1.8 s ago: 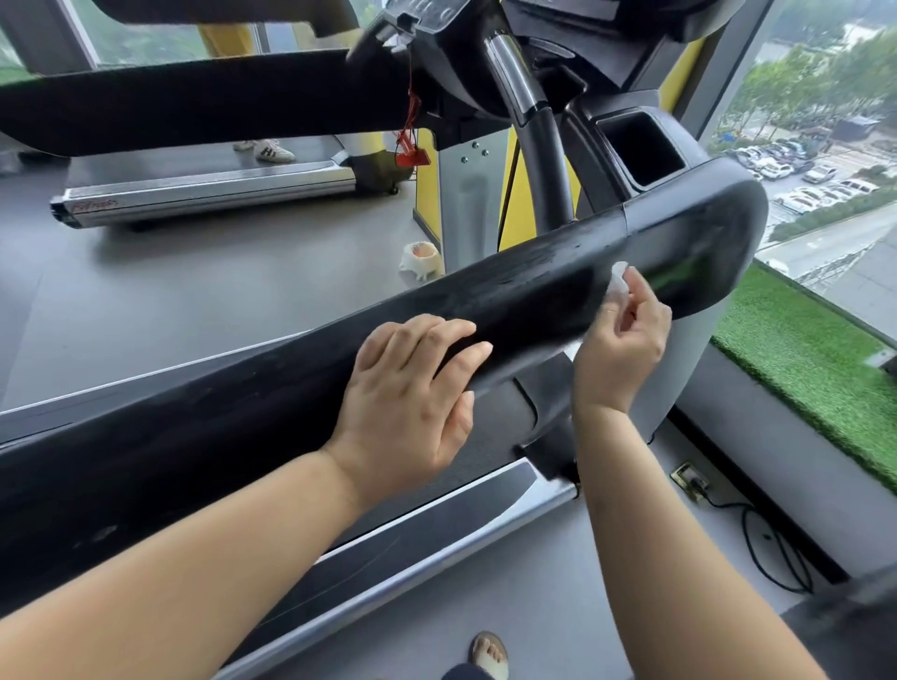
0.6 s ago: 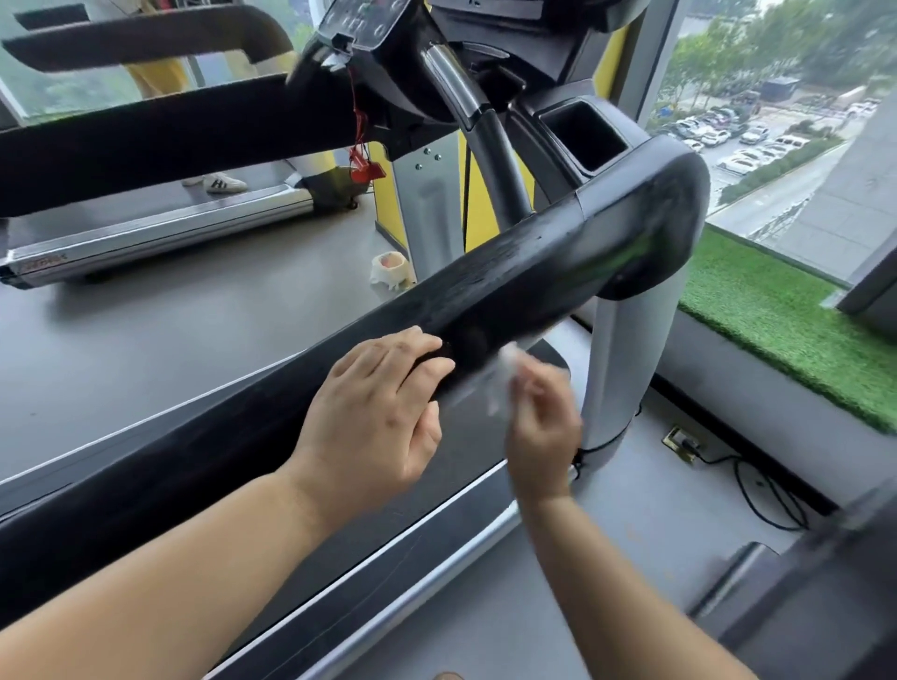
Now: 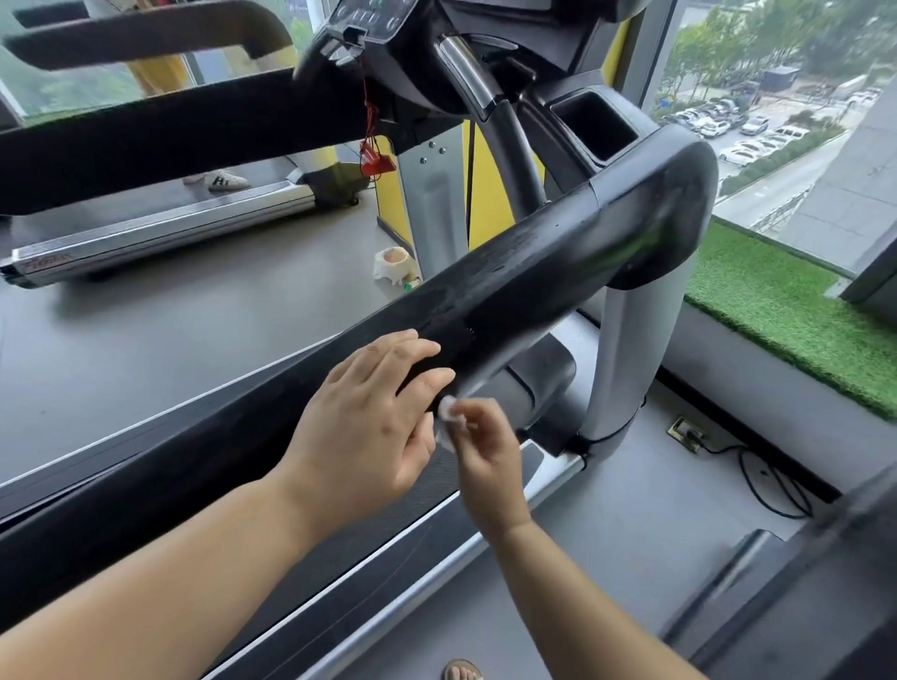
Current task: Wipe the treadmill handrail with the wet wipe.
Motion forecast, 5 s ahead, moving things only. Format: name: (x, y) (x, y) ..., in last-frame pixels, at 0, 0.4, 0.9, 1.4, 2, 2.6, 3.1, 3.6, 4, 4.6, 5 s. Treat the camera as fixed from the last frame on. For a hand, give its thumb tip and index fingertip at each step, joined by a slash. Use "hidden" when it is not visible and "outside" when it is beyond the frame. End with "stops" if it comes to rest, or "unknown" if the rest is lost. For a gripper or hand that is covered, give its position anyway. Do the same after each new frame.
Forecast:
white wet wipe: (447, 418) (522, 288) (524, 324) (429, 392) (422, 395) (411, 392) (418, 393) (439, 383) (457, 374) (499, 356) (447, 362)
left hand: (423, 406)/(432, 374) (399, 412)/(408, 379) (377, 404)/(388, 374) (367, 419)/(380, 383) (363, 464)/(377, 403) (354, 465)/(375, 398) (359, 461)/(375, 403) (355, 462)/(370, 404) (361, 460)/(377, 408) (303, 475)/(322, 417) (280, 477)/(298, 418)
right hand: (455, 412)/(451, 410) (520, 306)/(524, 279) (536, 323)/(531, 296) (446, 398)/(428, 382) (393, 428)/(413, 375) (368, 433)/(428, 383) (352, 430)/(427, 383) (386, 406)/(457, 369) (413, 386)/(480, 360) (462, 365)/(510, 354) (411, 392)/(475, 355)

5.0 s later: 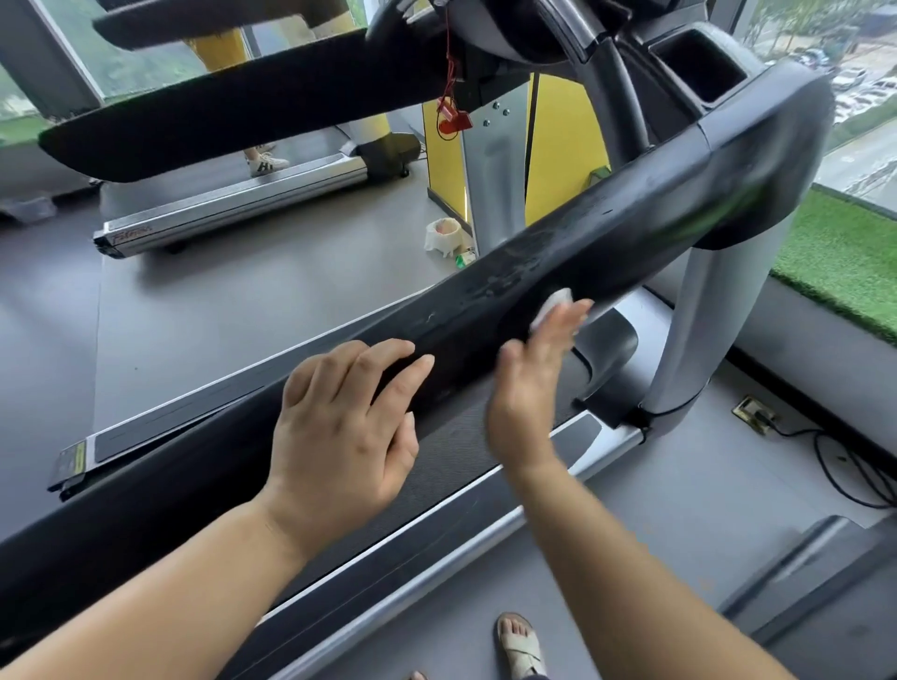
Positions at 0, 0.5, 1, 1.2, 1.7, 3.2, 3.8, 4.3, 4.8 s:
white wet wipe: (552, 306) (502, 315) (481, 332) (582, 278) (581, 302) (558, 342) (507, 361) (489, 344) (493, 341)
left hand: (407, 401)/(417, 351) (405, 397)/(417, 349) (408, 398)/(417, 352) (410, 398)/(419, 351) (368, 429)/(378, 376) (382, 436)/(399, 385) (259, 501)/(295, 441) (262, 503)/(293, 453) (252, 495)/(280, 468)
right hand: (516, 334)/(580, 299) (475, 351)/(525, 296) (452, 374)/(501, 311) (540, 300)/(592, 277) (547, 320)/(597, 305) (528, 338)/(567, 333) (471, 366)/(524, 352) (440, 357)/(510, 331) (451, 361)/(513, 331)

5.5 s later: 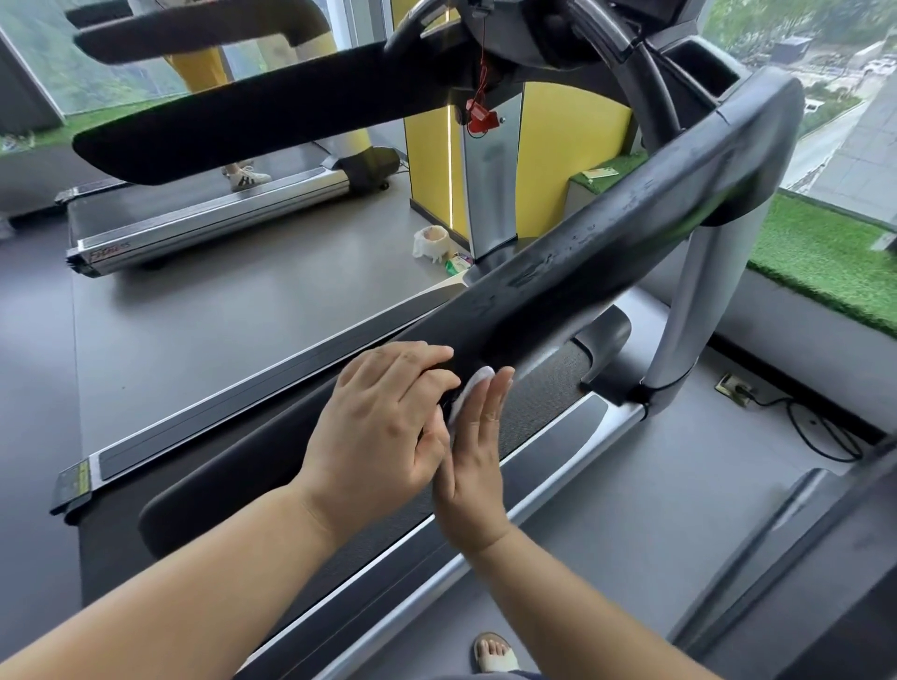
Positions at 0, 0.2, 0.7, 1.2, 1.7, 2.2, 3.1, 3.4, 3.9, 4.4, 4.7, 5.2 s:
white wet wipe: (471, 390) (559, 331) (580, 317) (514, 375) (476, 407) (513, 333) (447, 431) (491, 361) (516, 353) (467, 425) (435, 388) (479, 356)
left hand: (433, 401)/(445, 378) (433, 399)/(445, 380) (436, 401)/(446, 381) (440, 404)/(448, 381) (425, 422)/(437, 391) (387, 436)/(397, 400) (378, 450)/(388, 408) (350, 468)/(365, 424) (341, 475)/(362, 429) (343, 470)/(367, 427) (418, 401)/(413, 346) (451, 366)/(464, 334)
right hand: (442, 424)/(492, 370) (524, 343)/(577, 324) (547, 325)/(592, 315) (491, 393)/(531, 361) (475, 401)/(473, 395) (514, 351)/(514, 328) (460, 427)/(455, 399) (487, 382)/(496, 349) (515, 377)/(531, 341) (485, 411)/(470, 382) (434, 364)/(432, 340) (475, 348)/(469, 345)

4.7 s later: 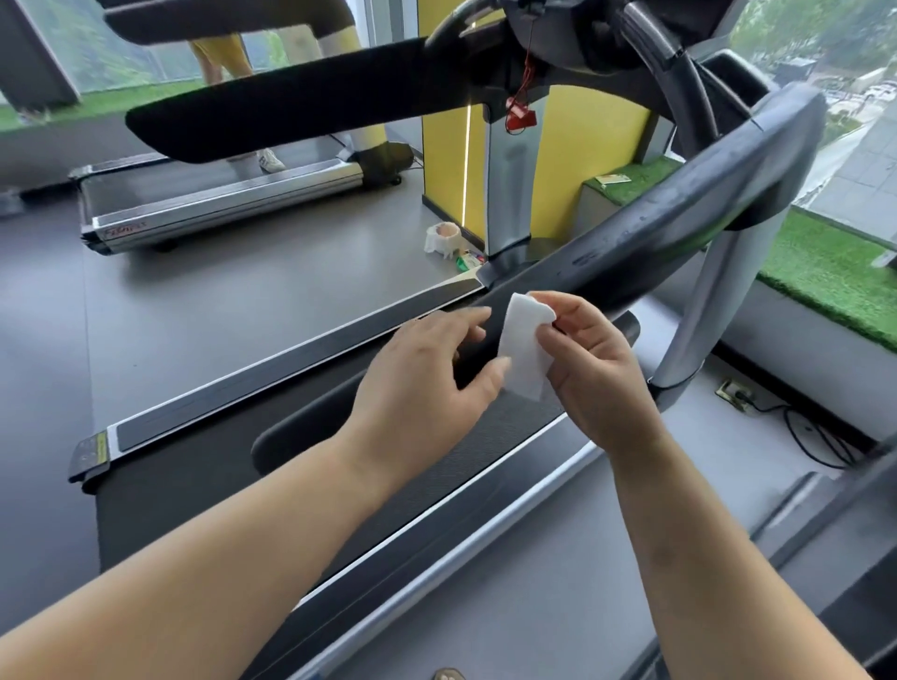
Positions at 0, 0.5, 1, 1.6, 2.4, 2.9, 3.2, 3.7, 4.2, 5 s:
white wet wipe: (524, 344) (554, 322) (656, 301) (497, 387) (584, 368) (447, 456) (541, 355) (502, 392) (358, 476) (497, 418)
left hand: (510, 353)/(499, 308) (534, 327)/(540, 302) (495, 385)/(509, 349) (461, 395)/(475, 359) (431, 434)/(450, 400) (396, 449)/(422, 408) (360, 450)/(384, 403) (345, 450)/(373, 407) (326, 454)/(355, 412) (308, 469)/(334, 422)
right hand: (525, 322)/(523, 301) (548, 315)/(544, 312) (662, 285)/(663, 285) (507, 388)/(501, 376) (586, 372)/(587, 367) (460, 450)/(456, 445) (539, 361)/(538, 347) (501, 399)/(506, 384) (378, 479)/(364, 476) (501, 414)/(499, 412)

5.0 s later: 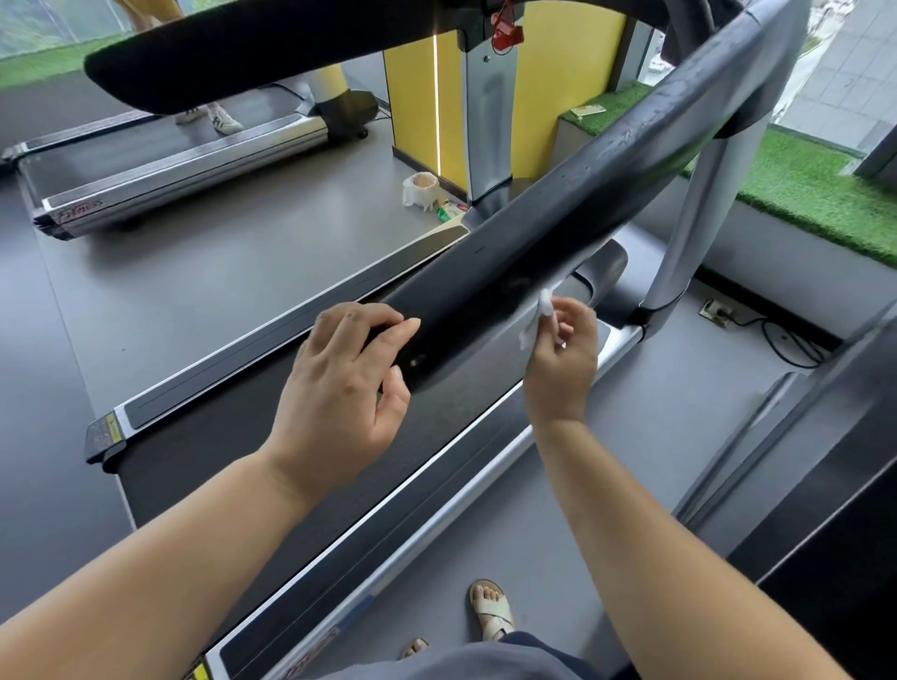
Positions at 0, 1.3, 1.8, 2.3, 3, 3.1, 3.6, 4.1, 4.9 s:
white wet wipe: (541, 311) (498, 300) (468, 344) (408, 390) (425, 355) (374, 419) (407, 379) (431, 390) (451, 392)
left hand: (392, 356)/(402, 319) (355, 376)/(373, 339) (348, 373)/(372, 339) (342, 385)/(372, 346) (343, 389)/(376, 349) (347, 384)/(377, 345) (386, 369)/(402, 372) (412, 389)/(457, 376) (331, 390)/(367, 345)
right hand: (543, 308)/(544, 303) (505, 306)/(499, 300) (486, 342)/(468, 335) (418, 393)/(410, 384) (434, 358)/(422, 348) (390, 405)/(368, 400) (416, 395)/(405, 396) (416, 390)/(436, 380) (444, 393)/(458, 395)

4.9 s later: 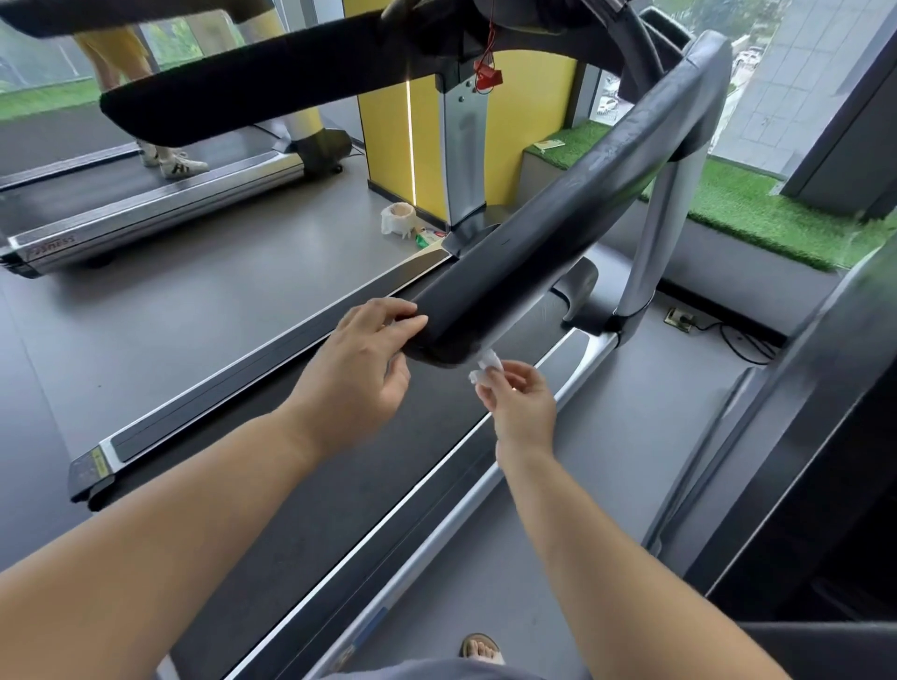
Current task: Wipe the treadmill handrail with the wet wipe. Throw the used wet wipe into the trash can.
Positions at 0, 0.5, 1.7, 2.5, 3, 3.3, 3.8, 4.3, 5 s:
white wet wipe: (485, 367) (435, 373) (86, 674) outside outside outside outside outside (48, 167)
left hand: (401, 355)/(421, 322) (383, 345)/(422, 311) outside outside outside outside outside outside (46, 162)/(44, 159)
right hand: (478, 369)/(492, 369) (434, 374)/(438, 370) outside/(90, 676) outside outside outside outside outside (53, 167)/(52, 171)

